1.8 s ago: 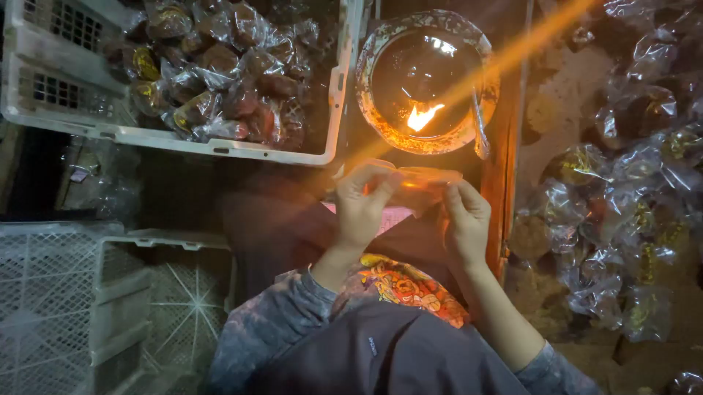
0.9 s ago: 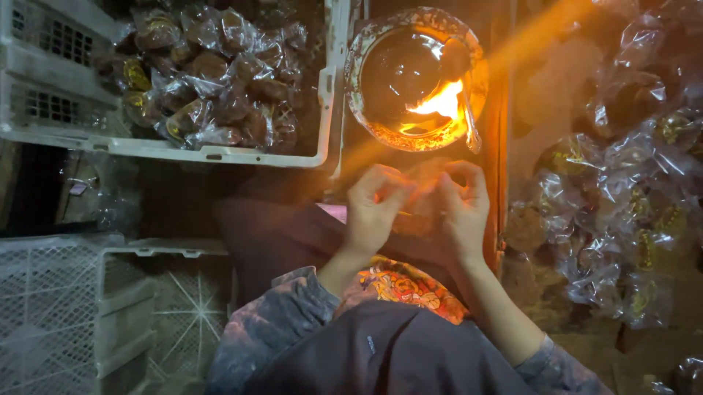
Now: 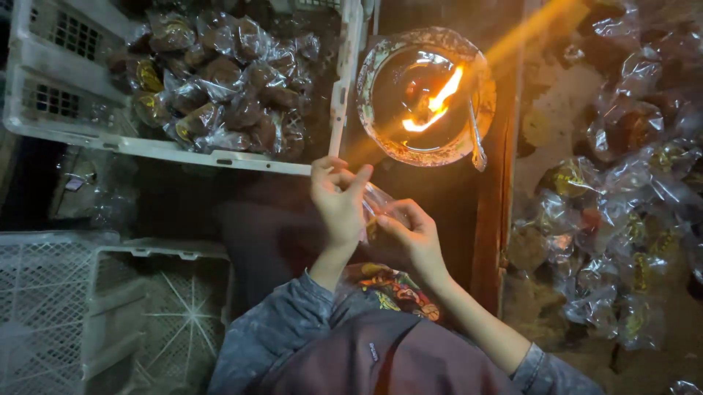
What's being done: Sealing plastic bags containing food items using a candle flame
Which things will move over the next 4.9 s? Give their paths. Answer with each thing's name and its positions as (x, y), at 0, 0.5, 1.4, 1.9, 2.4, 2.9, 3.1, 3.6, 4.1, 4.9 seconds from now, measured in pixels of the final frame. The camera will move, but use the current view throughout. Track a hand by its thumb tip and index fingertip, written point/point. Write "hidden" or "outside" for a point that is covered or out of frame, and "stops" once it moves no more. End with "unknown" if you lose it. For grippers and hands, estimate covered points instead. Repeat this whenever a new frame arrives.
clear bag of round brown food: (372, 215) (433, 161) (421, 201) (286, 119) (224, 82) stops
clear bag of round brown food: hidden hidden hidden hidden hidden (427, 197) (430, 203) (422, 206) (421, 215) (412, 221)
left hand: (364, 167)/(340, 166) (400, 179)/(402, 179) (413, 198)/(403, 180) (262, 161)/(278, 152) (300, 163)/(301, 136) (403, 186)/(400, 204) (371, 164)/(398, 163) (419, 192)/(412, 189) (387, 176)/(401, 198) (418, 208)/(399, 193)
right hand: (375, 221)/(380, 213) (441, 147)/(443, 158) (421, 195)/(431, 220) (519, 134)/(534, 126) outside (422, 207)/(435, 186) (418, 212)/(429, 194) (422, 206)/(440, 197) (450, 199)/(459, 174) (425, 212)/(440, 221)

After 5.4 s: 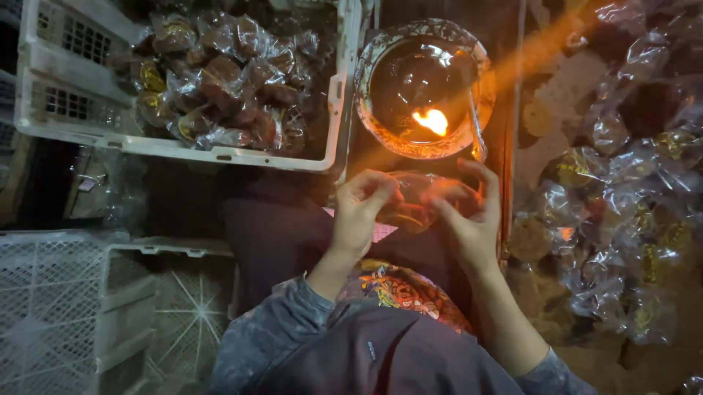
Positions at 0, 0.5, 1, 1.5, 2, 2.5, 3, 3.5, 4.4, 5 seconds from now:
clear bag of round brown food: (415, 203) (403, 215) (385, 224) (434, 173) (429, 172) (429, 190) (231, 101) (220, 83) stops
clear bag of round brown food: (576, 169) (576, 169) (576, 169) (576, 169) (576, 169) (576, 169) (576, 169) (672, 138) (412, 193) (399, 213)
left hand: (394, 180)/(394, 186) (417, 200)/(406, 202) (396, 181)/(380, 188) (317, 144)/(306, 159) (406, 177)/(413, 181) (421, 205)/(409, 211) (271, 150)/(240, 129) (328, 162)/(314, 139) (412, 204)/(387, 180) (398, 192)/(374, 154)
right hand: (433, 200)/(468, 163) (404, 234)/(397, 218) (376, 223)/(378, 221) (440, 159)/(445, 168) (423, 146)/(436, 159) (442, 176)/(448, 199) (588, 150)/(594, 137) (646, 140)/(676, 126) (407, 216)/(430, 183) (404, 218)/(412, 194)

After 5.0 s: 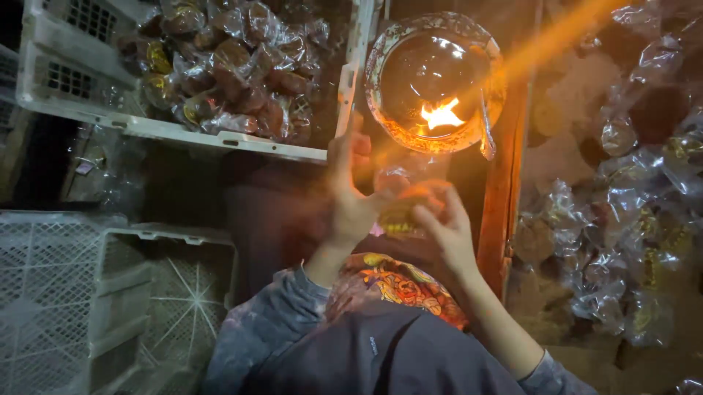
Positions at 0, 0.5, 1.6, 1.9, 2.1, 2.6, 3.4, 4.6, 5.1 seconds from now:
clear bag of round brown food: (406, 206) (423, 209) (435, 156) (430, 157) (429, 188) (374, 152) (205, 85) stops
clear bag of round brown food: hidden hidden hidden hidden hidden hidden (470, 166) (425, 198) (383, 217)
left hand: (406, 184)/(384, 145) (427, 190)/(411, 192) (369, 156)/(370, 167) (410, 171)/(408, 170) (422, 180)/(417, 173) (382, 176)/(336, 136) (434, 192)/(418, 156) (420, 182)/(408, 185) (404, 182)/(391, 186)
right hand: (409, 212)/(418, 189) (445, 188)/(455, 183) (445, 145)/(441, 159) (432, 140)/(439, 157) (432, 158)/(444, 175) (506, 139)/(494, 156) (469, 190)/(501, 147) (443, 182)/(465, 173) (385, 213)/(385, 215)

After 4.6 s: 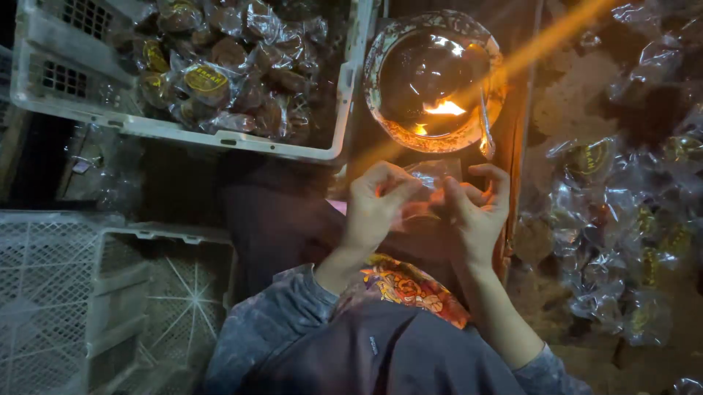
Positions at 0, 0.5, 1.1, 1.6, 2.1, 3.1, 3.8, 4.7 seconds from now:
clear bag of round brown food: (426, 197) (384, 216) (434, 160) (426, 181) (425, 200) (164, 48) stops
clear bag of round brown food: (588, 160) (588, 160) (588, 160) (588, 160) (588, 160) (450, 191) (419, 202) (404, 198)
left hand: (421, 182)/(409, 185) (405, 182)/(392, 186) (383, 162)/(378, 162) (417, 182)/(406, 171) (437, 215)/(419, 199) (451, 201)/(442, 172) (404, 172)/(373, 178) (407, 177)/(403, 180)
right hand: (444, 181)/(466, 172) (385, 213)/(385, 215) (438, 140)/(441, 152) (428, 167)/(444, 189) (443, 166)/(494, 156) (461, 186)/(476, 170) (418, 208)/(429, 183) (398, 207)/(404, 203)

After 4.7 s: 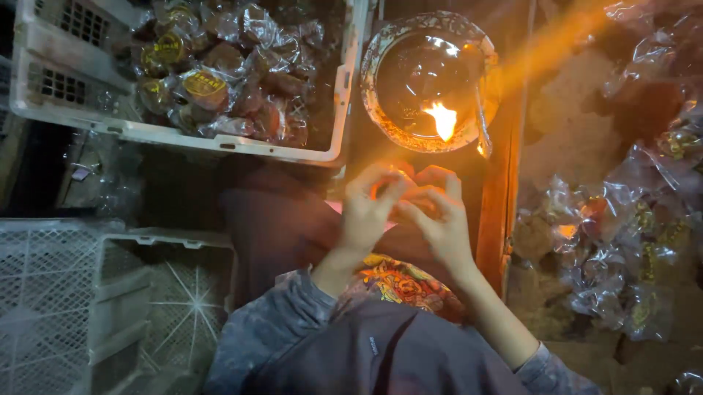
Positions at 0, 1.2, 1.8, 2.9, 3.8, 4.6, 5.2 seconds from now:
clear bag of round brown food: (404, 197) (424, 189) (332, 104) (118, 14) stops
clear bag of round brown food: hidden hidden hidden (445, 185) (410, 204) (436, 178) (262, 63)
left hand: (407, 177)/(403, 180) (425, 192)/(407, 151) (342, 159)/(326, 111) (432, 187)/(430, 184) (386, 158)/(363, 154) (428, 176)/(422, 168) (321, 141)/(297, 112)
right hand: (398, 207)/(404, 203) (437, 168)/(453, 190) (514, 153)/(509, 143) (458, 180)/(463, 176) (408, 183)/(413, 188) (447, 155)/(456, 173) (410, 187)/(425, 155)

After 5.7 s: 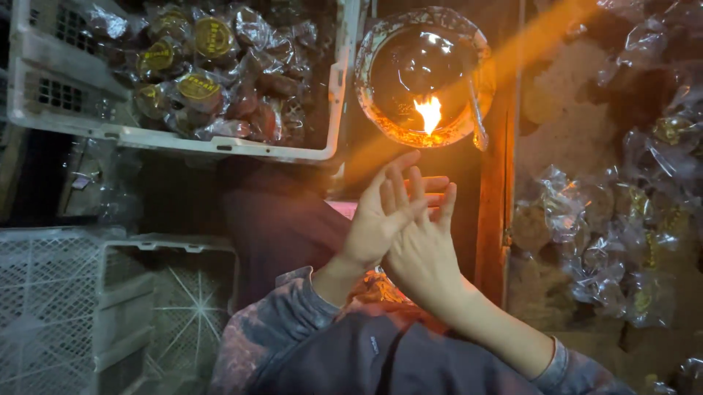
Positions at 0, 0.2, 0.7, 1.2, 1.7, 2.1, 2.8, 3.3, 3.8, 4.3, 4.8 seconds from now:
clear bag of round brown food: hidden hidden hidden (660, 97) (430, 166) (418, 191) (414, 195) (414, 215) (408, 178) (422, 187) (388, 220)
left hand: (433, 205)/(414, 156) (434, 197)/(425, 159) (273, 145)/(284, 134) (349, 162)/(349, 140) (421, 174)/(413, 161) (424, 191)/(421, 165) (421, 226)/(411, 210) (420, 248)/(426, 195) (415, 182)/(404, 168) (425, 183)/(414, 188) (387, 158)/(369, 165)
right hand: (393, 232)/(384, 183) (397, 235)/(381, 186) (536, 165)/(547, 136) (644, 93)/(653, 95) (448, 173)/(461, 143) (430, 179)/(433, 182) (410, 230)/(426, 215) (411, 248)/(423, 231) (410, 199)/(417, 174) (437, 183)/(438, 171) (384, 205)/(388, 208)

